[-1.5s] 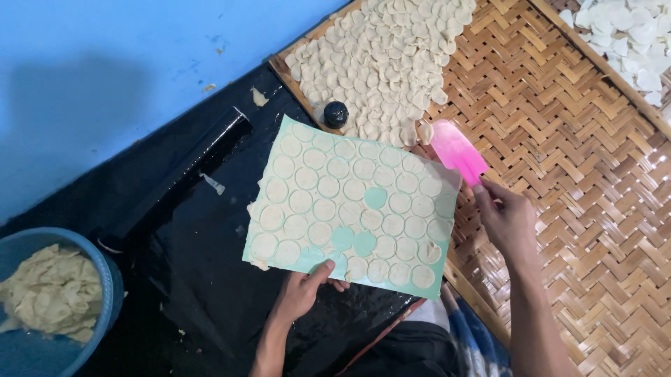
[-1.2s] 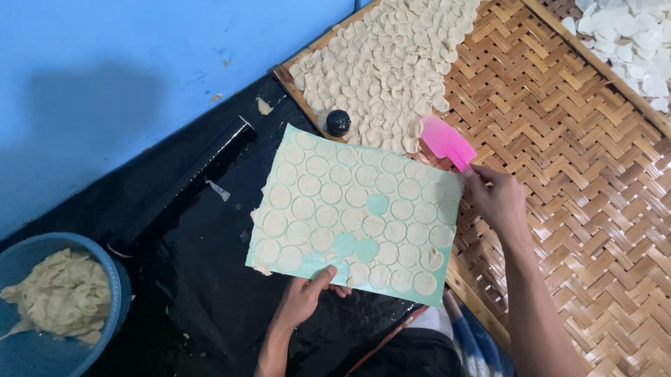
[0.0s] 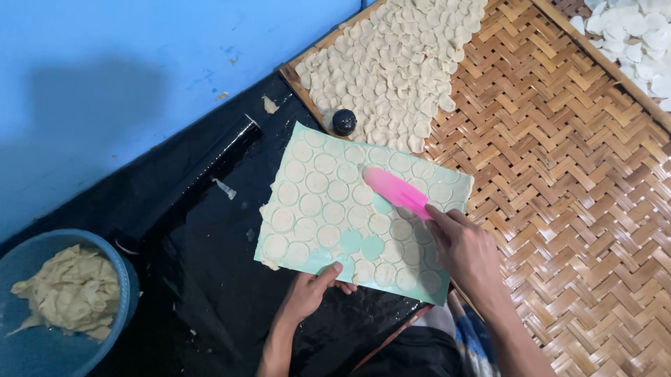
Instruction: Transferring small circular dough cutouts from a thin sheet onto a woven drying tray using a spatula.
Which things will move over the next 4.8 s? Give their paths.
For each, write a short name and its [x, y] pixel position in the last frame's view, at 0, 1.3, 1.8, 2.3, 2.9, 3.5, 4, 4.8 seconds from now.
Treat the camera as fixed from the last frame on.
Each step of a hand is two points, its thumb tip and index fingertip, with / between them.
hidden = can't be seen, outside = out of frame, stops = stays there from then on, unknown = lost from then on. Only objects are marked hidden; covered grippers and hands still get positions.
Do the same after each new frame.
pink spatula: [399, 193] [392, 190] [394, 188] [404, 194] [405, 193] [407, 193] [410, 196] [418, 197]
round dough cutout: [363, 195] [364, 196] [364, 195] [364, 195] [365, 196] [363, 195] [364, 196] [379, 187]
right hand: [429, 226]/[427, 209] [434, 212]/[424, 197] [430, 213]/[424, 198] [436, 225]/[434, 208] [444, 218]/[438, 204] [443, 221]/[440, 207] [442, 225]/[441, 211] [449, 225]/[444, 217]

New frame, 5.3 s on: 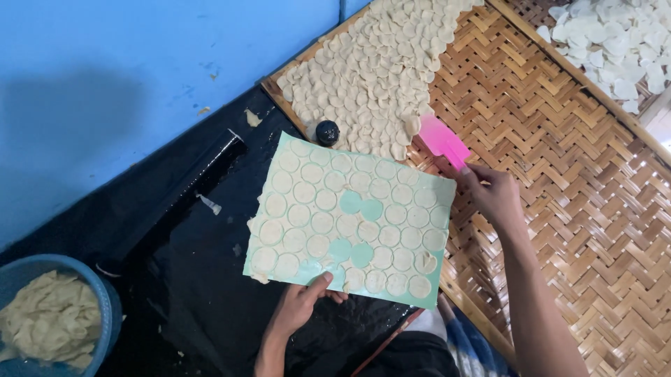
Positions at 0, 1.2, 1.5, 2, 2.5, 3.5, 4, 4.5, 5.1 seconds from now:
pink spatula: [446, 142] [367, 200] [363, 199] [362, 206] [453, 143] [362, 212] [358, 214] [345, 214] [360, 212]
round dough cutout: [326, 199] [324, 199] [324, 199] [324, 201] [423, 120] hidden hidden hidden hidden
right hand: [466, 170]/[468, 165] [394, 231]/[393, 214] [395, 227]/[392, 213] [397, 232]/[393, 219] [467, 177]/[472, 166] [400, 240]/[397, 222] [392, 243]/[388, 225] [383, 240]/[377, 223] [393, 242]/[390, 223]

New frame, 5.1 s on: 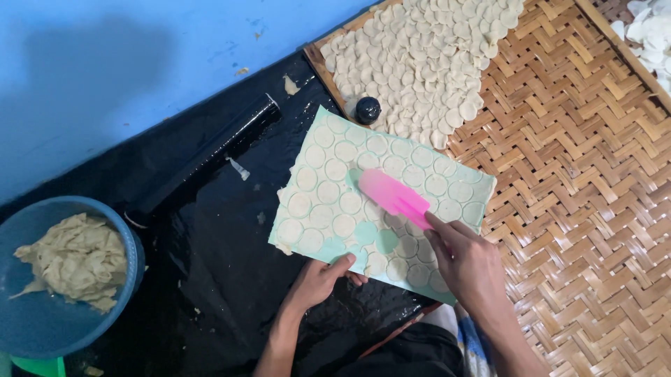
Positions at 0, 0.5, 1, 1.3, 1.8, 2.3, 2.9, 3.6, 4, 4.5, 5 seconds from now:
mint green plastic sheet: [382, 206] [381, 206] [381, 207] [382, 206] [383, 206] [381, 207] [402, 181] stops
pink spatula: [396, 198] [393, 206] [391, 216] [428, 200] [513, 115] [532, 117] [461, 164] [407, 194] [407, 187] stops
round dough cutout: [350, 202] [350, 203] [351, 208] [393, 183] [487, 89] stops
round dough cutout: [344, 225] [342, 225] [344, 226] [344, 224] [346, 227] [345, 227] [363, 179] stops
round dough cutout: [311, 240] [311, 240] [312, 241] [312, 239] [313, 240] [312, 243] [328, 178] stops
round dough cutout: [290, 230] [289, 231] [291, 232] [291, 230] [290, 231] [289, 234] [311, 160] stops
left hand: [351, 255]/[362, 254] [351, 255]/[362, 255] [353, 255]/[363, 255] [353, 254]/[364, 254] [352, 257]/[362, 252] [352, 258]/[363, 253] [358, 212]/[365, 212] [351, 211]/[356, 203] stops
right hand: [429, 234]/[428, 214] [426, 240]/[424, 223] [431, 249]/[424, 235] [461, 238]/[453, 226] [525, 149]/[528, 143] [536, 160]/[547, 142] [486, 210]/[489, 189] [437, 236]/[437, 214] [435, 229]/[435, 208] [436, 226]/[436, 208] [439, 223]/[437, 205]

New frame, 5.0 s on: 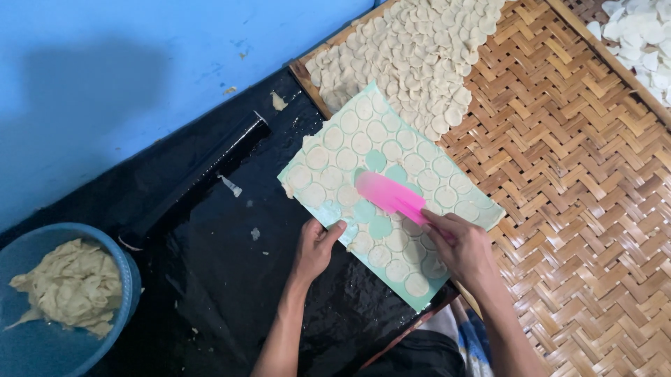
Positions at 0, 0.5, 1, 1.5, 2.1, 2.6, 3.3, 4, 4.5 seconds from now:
pink spatula: [393, 197] [388, 201] [436, 172] [493, 103] [505, 99] [370, 182] [353, 194] [347, 193] [375, 188]
round dough cutout: [348, 195] [349, 195] [399, 152] [467, 82] [466, 80] hidden hidden hidden hidden
round dough cutout: [313, 195] [314, 195] [314, 195] [313, 194] [313, 193] [311, 193] [309, 192] [310, 188] [337, 179]
right hand: [425, 229]/[423, 211] [423, 230]/[419, 215] [460, 211]/[456, 200] [508, 132]/[511, 126] [515, 141]/[522, 121] [404, 220]/[404, 203] [387, 226]/[384, 208] [384, 222]/[380, 204] [409, 227]/[401, 209]

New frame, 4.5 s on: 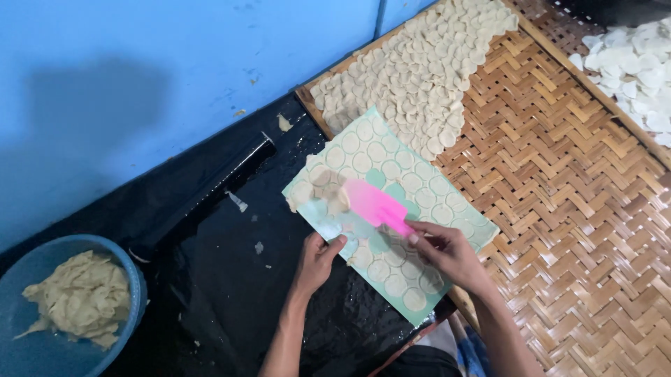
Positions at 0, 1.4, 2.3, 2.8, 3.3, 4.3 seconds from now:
mint green plastic sheet: [389, 212] [393, 202] [405, 211] stops
pink spatula: [377, 206] [497, 122] [370, 174] [370, 179] [353, 177] [352, 181]
round dough cutout: [301, 192] [318, 172] [330, 166] [329, 167] hidden hidden
left hand: [344, 237]/[348, 237] [345, 220]/[352, 213] [348, 221]/[359, 212] stops
right hand: [410, 244]/[402, 227] [505, 161]/[510, 142] [394, 217]/[395, 197] [397, 224]/[393, 200] [382, 219]/[379, 195] [380, 221]/[376, 198]

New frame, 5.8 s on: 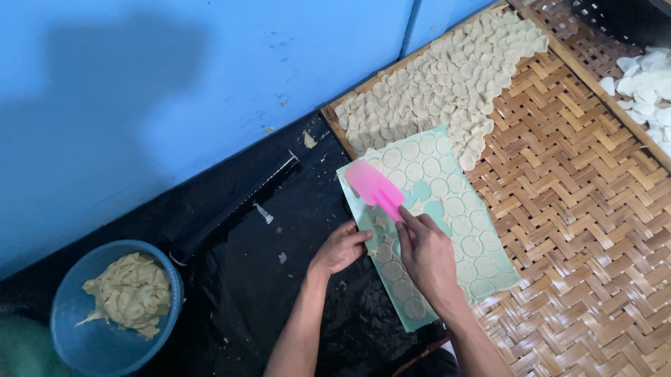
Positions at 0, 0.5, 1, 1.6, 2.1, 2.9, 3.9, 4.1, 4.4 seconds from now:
pink spatula: [376, 188] [392, 178] [393, 190] [388, 187] [384, 187] [496, 172] [527, 134] [474, 161] [412, 189]
round dough cutout: hidden [354, 178] [353, 177] [351, 178] [352, 176] [467, 159] [467, 159] hidden hidden
right hand: [400, 225]/[400, 208] [413, 219]/[414, 202] [418, 228]/[417, 210] [412, 222]/[411, 206] [408, 221]/[408, 206] [504, 209]/[509, 198] [527, 177]/[536, 158] [484, 204]/[490, 189] [428, 228]/[431, 212]

